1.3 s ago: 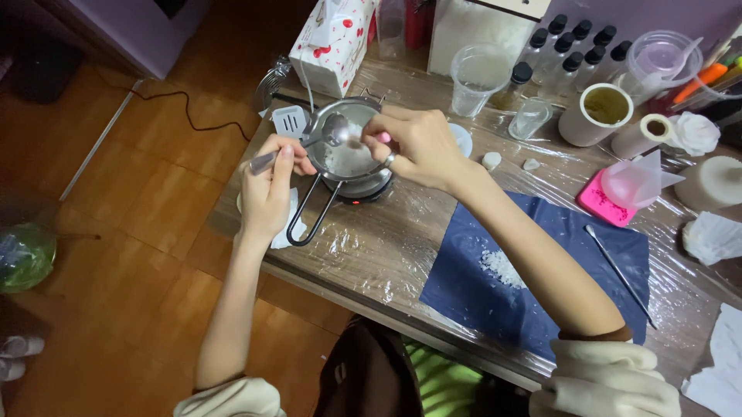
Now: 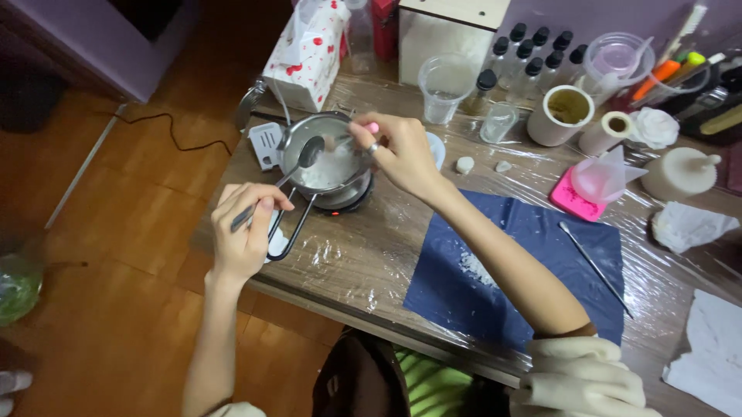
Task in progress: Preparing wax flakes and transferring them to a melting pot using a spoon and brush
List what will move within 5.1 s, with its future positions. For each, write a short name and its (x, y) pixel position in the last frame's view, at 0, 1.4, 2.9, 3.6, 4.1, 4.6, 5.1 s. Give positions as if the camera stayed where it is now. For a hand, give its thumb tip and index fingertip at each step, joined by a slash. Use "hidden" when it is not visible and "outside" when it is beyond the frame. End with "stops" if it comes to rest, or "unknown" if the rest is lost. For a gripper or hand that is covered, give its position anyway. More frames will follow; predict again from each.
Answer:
metal spoon: (282, 181) (284, 178) (412, 256) (412, 274) (406, 271) (412, 268) (436, 260)
pink-handled brush: (351, 137) (360, 157) (527, 222) (481, 230) (505, 226) (546, 235) (516, 264)
left hand: (267, 192)/(285, 207) (274, 191)/(288, 200) (399, 265)/(411, 268) (395, 283)/(409, 291) (386, 281)/(402, 289) (395, 273)/(407, 281) (426, 258)/(433, 275)
right hand: (351, 128)/(351, 132) (363, 132)/(365, 146) (533, 223)/(532, 228) (483, 235)/(488, 229) (507, 215)/(510, 219) (543, 229)/(553, 235) (512, 255)/(518, 264)

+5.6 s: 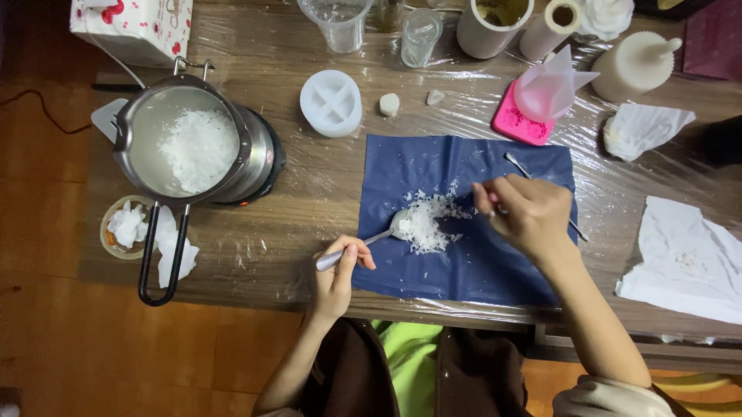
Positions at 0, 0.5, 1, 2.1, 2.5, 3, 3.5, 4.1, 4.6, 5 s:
metal spoon: (368, 242) (369, 237) (368, 231) (141, 269) (58, 228) (79, 207) (75, 213) (66, 227) (268, 229) (321, 214)
pink-handled brush: (481, 204) (440, 225) (484, 218) (377, 90) (142, 118) (152, 154) (180, 156) (195, 154) (339, 258) (383, 245)
left hand: (355, 244)/(369, 258) (349, 237)/(366, 251) (341, 231)/(360, 246) (89, 302)/(129, 292) (33, 238)/(78, 229) (61, 223)/(108, 219) (62, 233)/(109, 231) (48, 250)/(99, 248) (311, 315)/(301, 279) (347, 295)/(333, 267)
right hand: (478, 191)/(487, 202) (428, 219)/(436, 226) (490, 203)/(496, 221) (417, 17)/(406, 55) (161, 99)/(160, 106) (166, 167)/(170, 152) (182, 167)/(185, 156) (196, 161)/(207, 154) (300, 240)/(309, 259) (329, 231)/(347, 238)

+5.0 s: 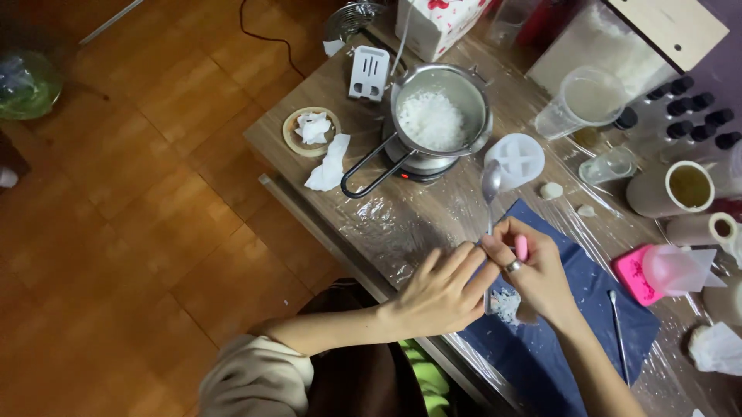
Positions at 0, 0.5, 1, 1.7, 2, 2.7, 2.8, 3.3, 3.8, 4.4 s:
metal spoon: (489, 222) (458, 159) (507, 153) (585, 148) (574, 165) (567, 244) (558, 259) (534, 282) (442, 221) (418, 212)
pink-handled brush: (523, 276) (489, 210) (535, 210) (593, 220) (588, 225) (593, 275) (584, 288) (555, 319) (539, 275) (534, 206)
steel melting pot with black handle: (437, 111) (437, 111) (439, 105) (451, 82) (437, 101) (429, 106) stops
left hand: (484, 288)/(499, 261) (465, 247)/(471, 204) (388, 147)/(388, 162) (383, 142)/(390, 158) (377, 150)/(389, 162) (331, 176)/(357, 194) (373, 223)/(380, 244) (527, 357)/(517, 348) (420, 257)/(421, 271) (395, 251)/(402, 243)
right hand: (488, 237)/(492, 252) (456, 171)/(452, 179) (508, 160)/(489, 178) (590, 160)/(558, 180) (574, 170)/(549, 180) (556, 258)/(557, 257) (552, 270)/(552, 270) (534, 287)/(525, 288) (542, 265)/(525, 273) (535, 207)/(535, 205)

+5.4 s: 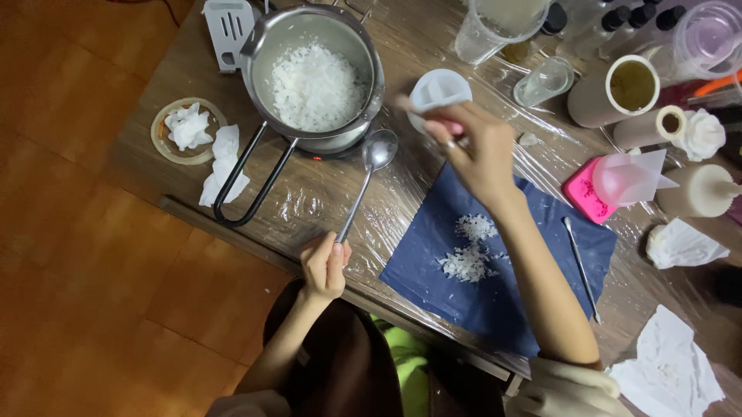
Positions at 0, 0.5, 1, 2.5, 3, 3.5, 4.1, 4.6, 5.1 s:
metal spoon: (359, 195) (357, 196) (355, 196) (353, 196) (356, 197) (415, 224) (417, 233) (410, 235) (410, 235)
pink-handled brush: (425, 118) (422, 108) (423, 104) (441, 177) (504, 184) (540, 213) (517, 239) (560, 247) (561, 289)
left hand: (336, 243)/(343, 265) (338, 244)/(344, 266) (337, 242)/(342, 266) (334, 245)/(341, 267) (337, 244)/(342, 268) (383, 256)/(374, 282) (388, 259)/(380, 281) (378, 253)/(375, 275) (376, 250)/(374, 276)
right hand: (422, 124)/(427, 121) (411, 103)/(418, 106) (407, 97)/(415, 107) (438, 158)/(429, 117) (502, 181)/(515, 174) (532, 224)/(539, 223) (520, 255)/(515, 242) (561, 241)/(570, 258) (555, 274)/(568, 300)

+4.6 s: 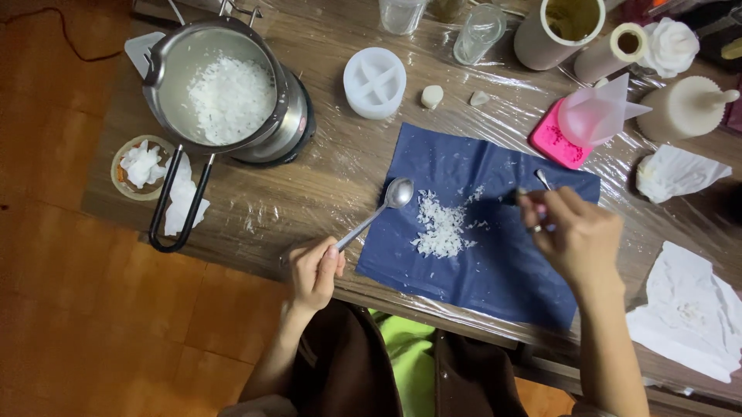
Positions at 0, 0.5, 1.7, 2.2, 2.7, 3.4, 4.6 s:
metal spoon: (365, 224) (363, 224) (383, 218) (379, 201) (378, 193) (383, 194) (386, 199)
pink-handled brush: (525, 204) (524, 249) (478, 240) (464, 238) (463, 240) (491, 211) (539, 217)
left hand: (333, 248)/(340, 270) (328, 246)/(338, 271) (352, 223)/(344, 245) (337, 191)/(344, 219) (336, 177)/(345, 204) (336, 177)/(348, 205) (325, 187)/(350, 213)
right hand: (525, 198)/(538, 214) (514, 234)/(535, 259) (470, 245)/(472, 237) (454, 241)/(460, 239) (457, 240)/(465, 240) (484, 210)/(492, 211) (567, 215)/(555, 209)

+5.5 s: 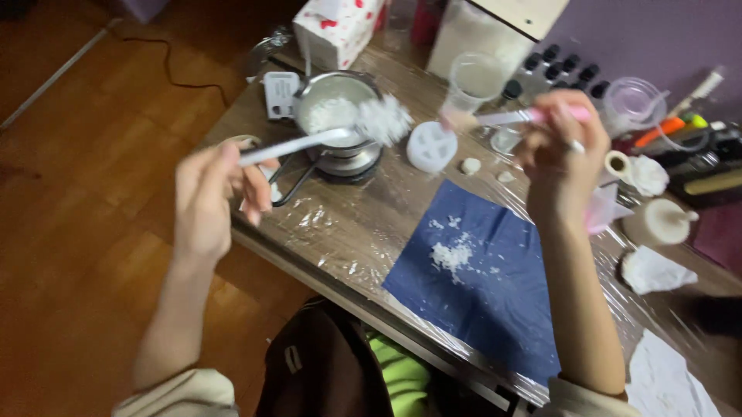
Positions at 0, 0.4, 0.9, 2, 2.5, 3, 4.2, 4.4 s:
metal spoon: (315, 139) (269, 96) (267, 101) (284, 104) (286, 108) (391, 204) (396, 218) (392, 217)
pink-handled brush: (514, 117) (358, 70) (350, 99) (374, 103) (388, 99) (499, 219) (468, 212) (491, 230)
left hand: (237, 145)/(275, 169) (217, 99)/(245, 117) (237, 104)/(249, 128) (238, 114)/(250, 130) (224, 139)/(231, 135) (355, 225)/(356, 230) (364, 226)/(373, 239) (361, 224)/(369, 243)
right hand: (550, 106)/(540, 112) (377, 67)/(366, 62) (354, 111)/(351, 103) (370, 113)/(370, 108) (393, 108)/(388, 104) (507, 228)/(498, 218) (480, 228)/(482, 227) (494, 240)/(498, 243)

